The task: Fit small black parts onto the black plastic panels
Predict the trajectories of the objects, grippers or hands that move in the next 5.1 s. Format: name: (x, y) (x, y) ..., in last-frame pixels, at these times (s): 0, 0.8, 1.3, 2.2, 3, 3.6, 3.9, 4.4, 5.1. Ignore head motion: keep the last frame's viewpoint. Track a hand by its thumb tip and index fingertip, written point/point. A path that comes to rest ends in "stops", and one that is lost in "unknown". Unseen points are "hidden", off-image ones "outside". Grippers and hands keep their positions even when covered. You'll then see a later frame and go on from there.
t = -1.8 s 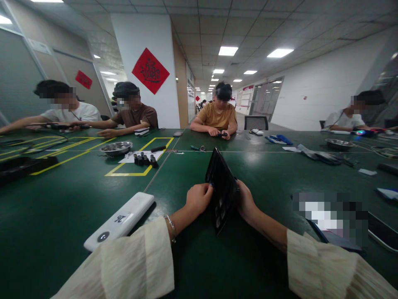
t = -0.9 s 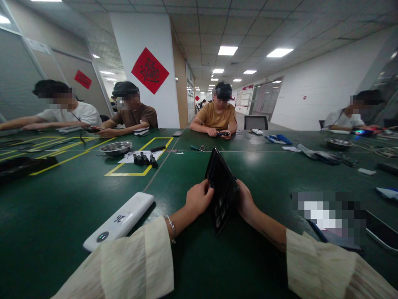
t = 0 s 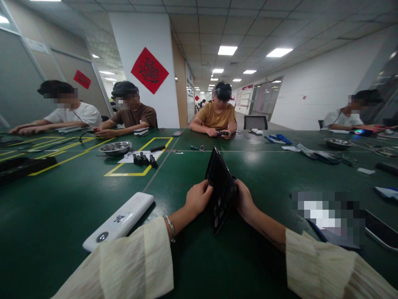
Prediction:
black plastic panel: (221, 189) (220, 190) (213, 190) (216, 189) (217, 189) (218, 188) (218, 187) (217, 183) (208, 182)
left hand: (210, 186)/(211, 192) (211, 182)/(210, 198) (209, 181)/(210, 196) (207, 181)/(210, 191) (209, 183)/(210, 190) (207, 181)/(209, 197) (209, 183)/(210, 196) (210, 180)/(211, 194) (192, 163)/(197, 172)
right hand: (233, 181)/(230, 182) (233, 181)/(230, 182) (232, 179)/(228, 181) (231, 181)/(229, 180) (231, 181)/(229, 180) (233, 179)/(229, 181) (232, 180)/(229, 181) (232, 178)/(230, 177) (224, 177)/(227, 173)

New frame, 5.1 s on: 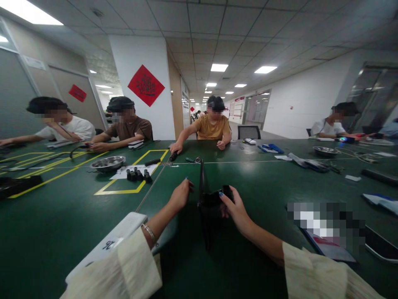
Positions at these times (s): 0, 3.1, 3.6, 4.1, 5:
black plastic panel: (204, 203) hidden (281, 187) stops
small black bracket part: (219, 199) hidden hidden hidden (165, 228)
left hand: (188, 179)/(194, 188) (191, 196)/(195, 199) (192, 197)/(196, 200) (192, 196)/(195, 197) (252, 291)/(260, 282)

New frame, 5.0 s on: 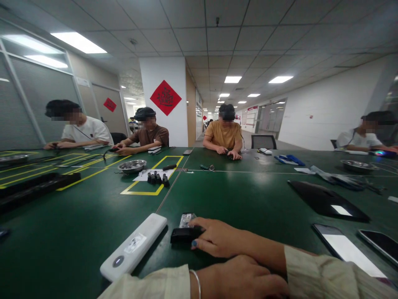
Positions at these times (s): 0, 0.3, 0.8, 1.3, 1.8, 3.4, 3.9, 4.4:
black plastic panel: (325, 200) (325, 200) (306, 188) (295, 182) (288, 177) (230, 225) stops
left hand: outside outside outside outside/(285, 285) outside/(289, 297) outside outside/(287, 298) outside
right hand: (197, 245)/(193, 249) (247, 185)/(243, 181) unknown

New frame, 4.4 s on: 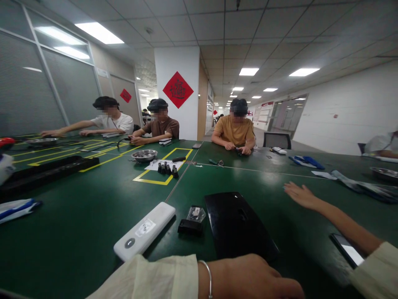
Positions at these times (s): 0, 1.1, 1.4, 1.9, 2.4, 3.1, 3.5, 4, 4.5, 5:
black plastic panel: (238, 225) (238, 225) (238, 225) (238, 225) (238, 225) (238, 225) (238, 225) (238, 225) (238, 225) (257, 233)
small black bracket part: (193, 221) (191, 222) (198, 207) (242, 204) (246, 204) (244, 206) (244, 204) stops
right hand: (279, 191)/(274, 189) (194, 239)/(182, 220) (203, 211)/(189, 199) (241, 191)/(232, 184) (244, 197)/(236, 193) (240, 204)/(231, 196) (242, 196)/(237, 183) (249, 197)/(256, 205) (248, 180)/(249, 187) (224, 198)/(226, 199)

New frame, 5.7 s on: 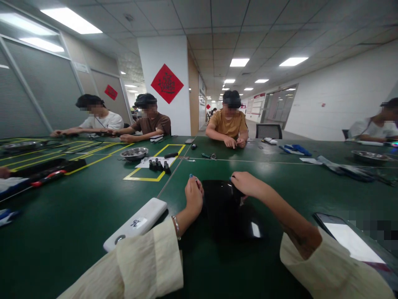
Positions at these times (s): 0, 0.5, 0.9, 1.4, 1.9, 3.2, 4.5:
black plastic panel: (229, 209) (239, 194) (234, 198) (231, 198) (225, 199) stops
small black bracket part: (237, 190) (241, 193) (244, 195) (247, 197) (240, 197) stops
left hand: (194, 175)/(198, 185) (214, 185)/(214, 192) (220, 191)/(219, 197) (221, 193)/(219, 198) (217, 191)/(219, 201) (218, 191)/(219, 201) (217, 192)/(220, 195)

